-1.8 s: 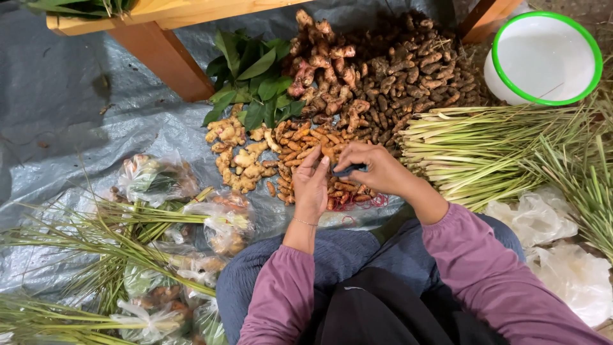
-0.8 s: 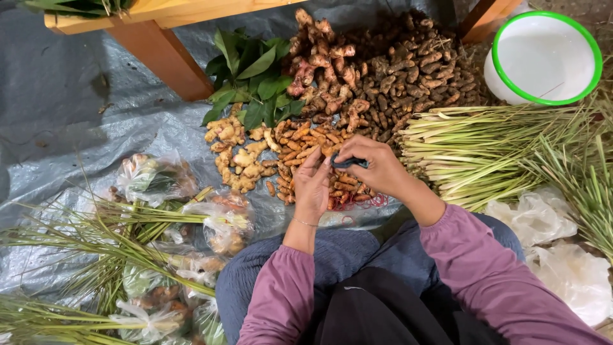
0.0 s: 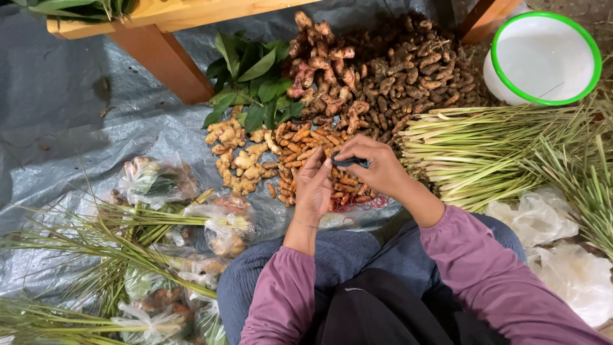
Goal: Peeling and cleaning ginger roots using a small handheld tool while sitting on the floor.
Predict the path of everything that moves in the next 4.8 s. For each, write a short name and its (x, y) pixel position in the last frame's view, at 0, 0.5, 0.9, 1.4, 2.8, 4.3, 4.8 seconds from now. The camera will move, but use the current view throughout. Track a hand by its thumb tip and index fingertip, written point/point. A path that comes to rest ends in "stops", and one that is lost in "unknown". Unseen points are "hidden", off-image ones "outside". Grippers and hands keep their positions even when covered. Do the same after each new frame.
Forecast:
blue-gray scrubbing pad: (349, 162) (358, 151) (356, 153) (358, 155) (342, 164) (352, 153) (333, 172)
orange turmeric root: (329, 156) (338, 158) (339, 160) (337, 159) (326, 162) (338, 165) (322, 156)
left hand: (330, 164)/(323, 149) (339, 166)/(332, 150) (339, 166)/(333, 150) (341, 167)/(332, 151) (322, 160)/(323, 150) (333, 165)/(328, 154) (318, 160)/(317, 152)
right hand: (341, 166)/(337, 158) (350, 159)/(346, 148) (350, 154)/(347, 150) (352, 157)/(346, 153) (338, 166)/(331, 159) (347, 152)/(338, 145) (343, 174)/(327, 169)

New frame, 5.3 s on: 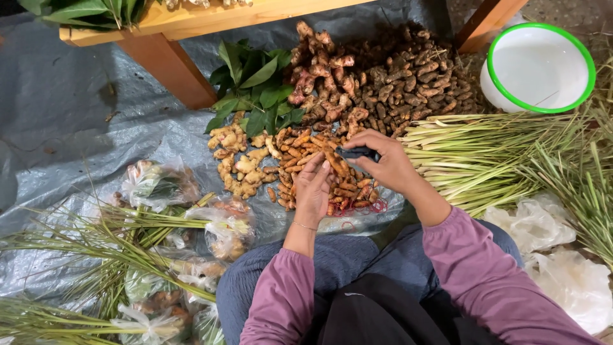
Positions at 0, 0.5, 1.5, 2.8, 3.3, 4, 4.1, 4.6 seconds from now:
blue-gray scrubbing pad: (357, 152) (349, 173) (351, 186) (348, 162) (357, 151) (352, 161) (353, 153) (341, 192)
right hand: (352, 161)/(342, 150) (348, 176)/(339, 172) (353, 188)/(339, 187) (350, 161)/(340, 159) (354, 154)/(345, 148) (350, 167)/(340, 159) (348, 156)/(342, 148) (343, 193)/(331, 192)

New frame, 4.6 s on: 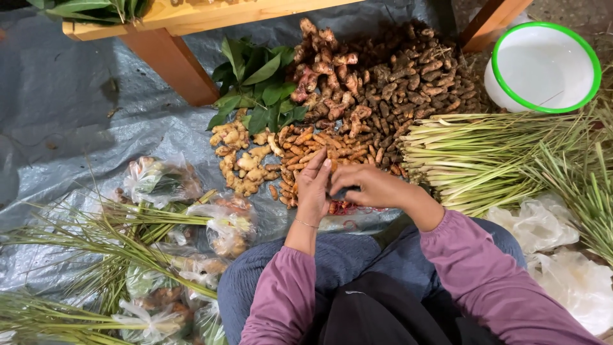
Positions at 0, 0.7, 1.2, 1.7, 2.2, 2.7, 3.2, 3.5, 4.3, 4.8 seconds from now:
blue-gray scrubbing pad: (342, 192) (349, 162) (354, 153) (358, 154) (356, 154) (359, 151) (353, 155) (362, 153) (361, 156) outside
orange turmeric root: (332, 161) (334, 160) (338, 162) (346, 168) (346, 164) (348, 161) (336, 158) (348, 163) (344, 148) outside
left hand: (329, 163)/(326, 150) (342, 166)/(333, 149) (340, 166)/(334, 149) (341, 168)/(344, 159) (336, 169)/(338, 158) (344, 171)/(340, 157) (331, 165)/(329, 152) (344, 174)/(341, 157) (348, 170)/(338, 152) (343, 164)/(338, 146)
right hand: (344, 193)/(331, 192) (351, 160)/(343, 158) (360, 154)/(348, 151) (350, 153)/(342, 145) (352, 139)/(342, 134) (357, 136)/(346, 132) (351, 151)/(348, 132) (357, 142)/(353, 134) (346, 158)/(352, 141) outside

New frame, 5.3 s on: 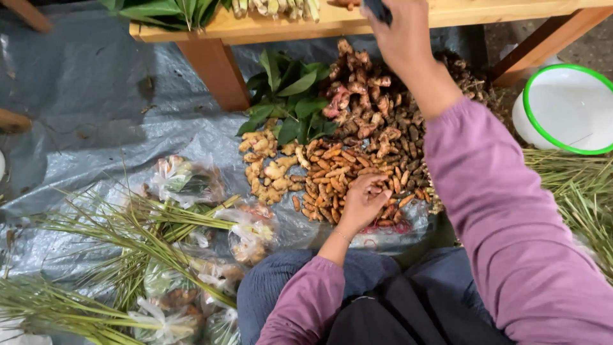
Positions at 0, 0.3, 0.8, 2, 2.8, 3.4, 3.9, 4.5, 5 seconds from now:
blue-gray scrubbing pad: (388, 118) (384, 162) (398, 192) (408, 188) (383, 194) (396, 184) (390, 194) stops
pale knobby ginger root: (277, 175) (277, 175) (277, 175) (330, 188) (369, 196) (375, 202) (366, 194) (366, 197) (371, 206)
left hand: (388, 194)/(387, 179) (378, 186)/(377, 177) (330, 173)/(316, 164) (319, 187)/(321, 181) (351, 186)/(362, 174) (359, 192)/(369, 176) (354, 191)/(359, 172) (353, 190)/(359, 173) (359, 194)/(371, 180)

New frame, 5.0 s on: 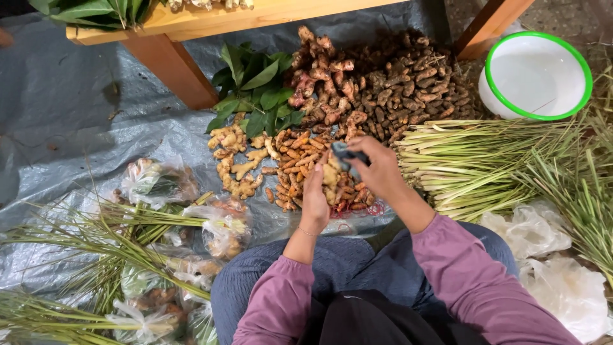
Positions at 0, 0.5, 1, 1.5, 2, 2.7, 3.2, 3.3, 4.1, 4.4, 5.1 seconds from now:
blue-gray scrubbing pad: (349, 158) (334, 172) (349, 156) (346, 164) (350, 159) (353, 163) (347, 157) (345, 159) (350, 154) (333, 175) (349, 165)
pale knobby ginger root: (330, 174) (329, 164) (323, 165) (319, 160) (312, 160) (326, 163) (318, 161) (316, 162) (334, 173) (327, 161) (327, 166)
left hand: (318, 164)/(330, 151) (312, 163)/(320, 146) (342, 164)/(320, 147) (336, 171)/(314, 147) (329, 165)/(306, 147) (347, 173)/(320, 148) (340, 171)/(310, 150) (339, 170)/(309, 150) (318, 164)/(331, 149) (312, 164)/(321, 146) (311, 163)/(319, 145)
right hand: (345, 158)/(346, 150) (334, 176)/(334, 166) (347, 148)/(349, 144) (354, 142)/(353, 151) (345, 157)/(353, 154) (347, 148)/(352, 160) (339, 166)/(343, 142) (336, 171)/(342, 145) (343, 161)/(346, 146) (329, 180)/(326, 167) (343, 167)/(342, 161)

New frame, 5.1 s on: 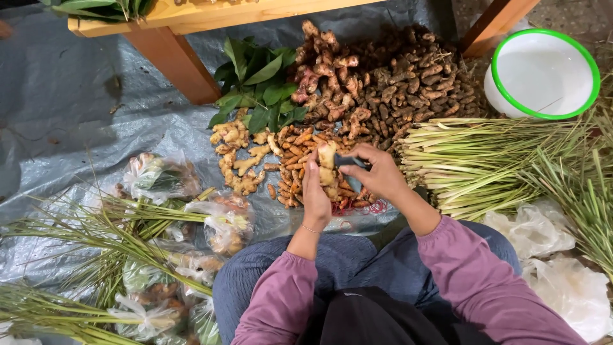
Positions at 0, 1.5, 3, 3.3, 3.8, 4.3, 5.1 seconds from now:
left hand: (311, 163)/(320, 144) (325, 163)/(330, 141) (345, 172)/(323, 141) (349, 175)/(327, 144) (343, 170)/(326, 141) stops
right hand: (344, 166)/(343, 160) (339, 174)/(334, 164) (355, 162)/(342, 152) (353, 161)/(346, 155) (349, 163)/(347, 158) (350, 160)/(349, 157) (352, 168)/(347, 161)

